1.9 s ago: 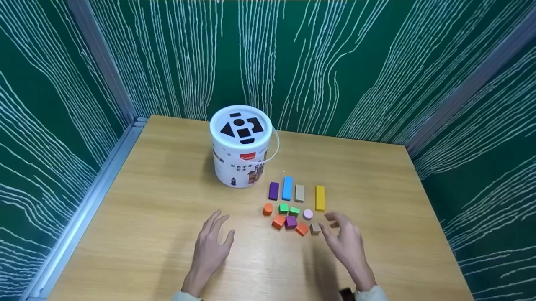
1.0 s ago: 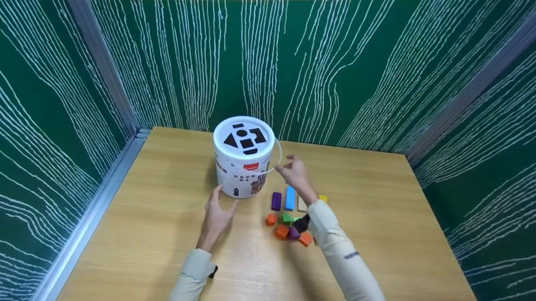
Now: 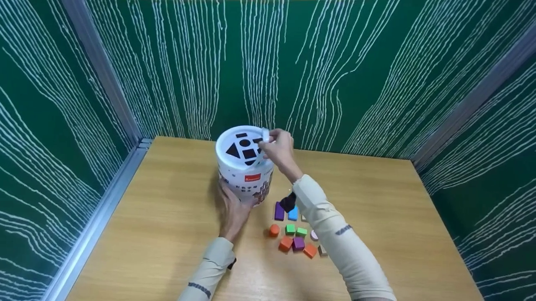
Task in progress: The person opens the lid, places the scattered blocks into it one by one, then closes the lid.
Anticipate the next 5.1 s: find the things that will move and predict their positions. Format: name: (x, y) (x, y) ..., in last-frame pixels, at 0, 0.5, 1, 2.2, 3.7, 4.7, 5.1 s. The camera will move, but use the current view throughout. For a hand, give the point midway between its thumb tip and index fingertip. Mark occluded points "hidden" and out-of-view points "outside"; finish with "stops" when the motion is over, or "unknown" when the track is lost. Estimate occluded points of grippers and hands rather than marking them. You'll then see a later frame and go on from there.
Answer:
white toy block bucket: (245, 179) (247, 181) (240, 189) (228, 271) (224, 265) (223, 261) (224, 260)
white shape-sorter lid: (245, 147) (246, 152) (240, 158) (227, 243) stops
left hand: (249, 185) (253, 186) (247, 192) (231, 270) (214, 270) (207, 258) (206, 256)
right hand: (275, 137) (263, 134) (257, 136) (240, 225) (279, 225) (269, 249) (267, 253)

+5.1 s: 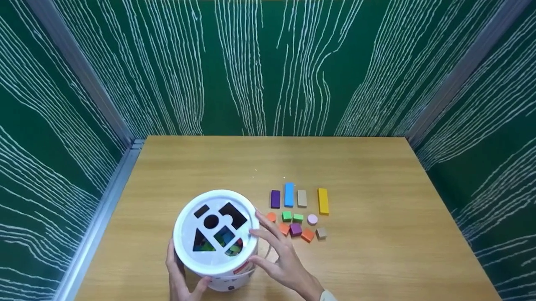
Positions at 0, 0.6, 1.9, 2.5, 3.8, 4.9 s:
white shape-sorter lid: (216, 232) (216, 233) (215, 233) (217, 230) (226, 219) (305, 222)
right hand: (259, 240) (260, 243) (260, 246) (260, 246) (271, 237) (365, 224)

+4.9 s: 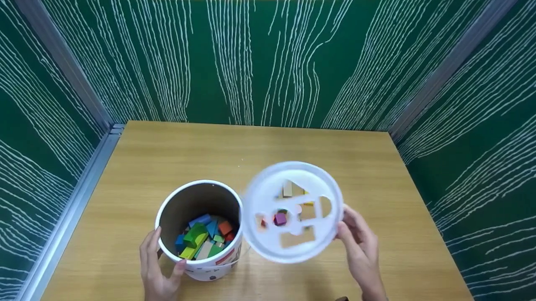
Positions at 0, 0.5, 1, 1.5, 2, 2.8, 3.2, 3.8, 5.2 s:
white shape-sorter lid: (292, 212) (375, 208) (377, 203) (361, 205) (352, 209) (350, 214) stops
left hand: (184, 239) (183, 239) (184, 239) (183, 239) (184, 239) (194, 244) stops
right hand: (351, 214) (403, 222) (403, 225) (389, 230) (382, 230) (382, 231) (381, 233) (382, 231) (338, 222)

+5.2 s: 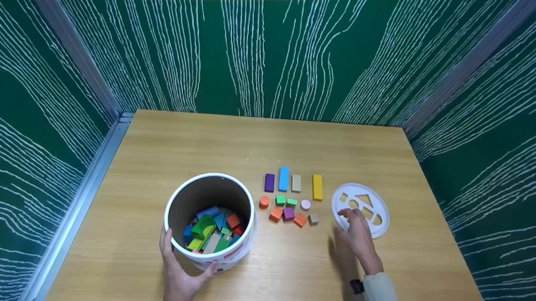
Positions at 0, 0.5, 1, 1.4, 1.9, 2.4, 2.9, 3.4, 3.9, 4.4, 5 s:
right hand: (348, 219) (338, 217) (328, 215) (324, 216) (319, 217) (321, 220) (322, 219) (325, 218) (327, 216) (328, 215) (322, 215)

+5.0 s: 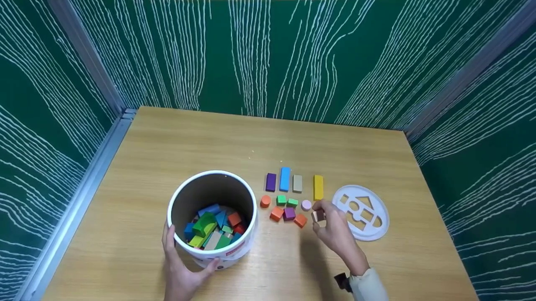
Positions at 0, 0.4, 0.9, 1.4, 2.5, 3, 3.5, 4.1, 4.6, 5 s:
small natural wood cube: (318, 215) (314, 213) (308, 210) (300, 206) (273, 199) (260, 201) (247, 204) (239, 208) (231, 218) (229, 215)
right hand: (323, 215) (317, 215) (311, 213) (303, 208) (276, 203) (265, 204) (253, 206) (247, 210) (243, 213) (240, 217)

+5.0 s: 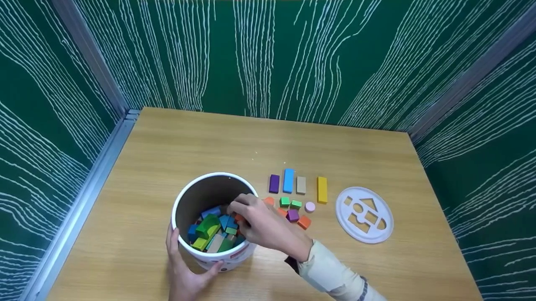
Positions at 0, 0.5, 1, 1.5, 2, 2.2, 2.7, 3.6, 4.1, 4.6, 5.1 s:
right hand: (244, 219) (245, 220) (256, 211) (273, 205) (281, 208) (282, 209) (282, 211) (283, 215) (283, 216) (284, 218) (282, 222)

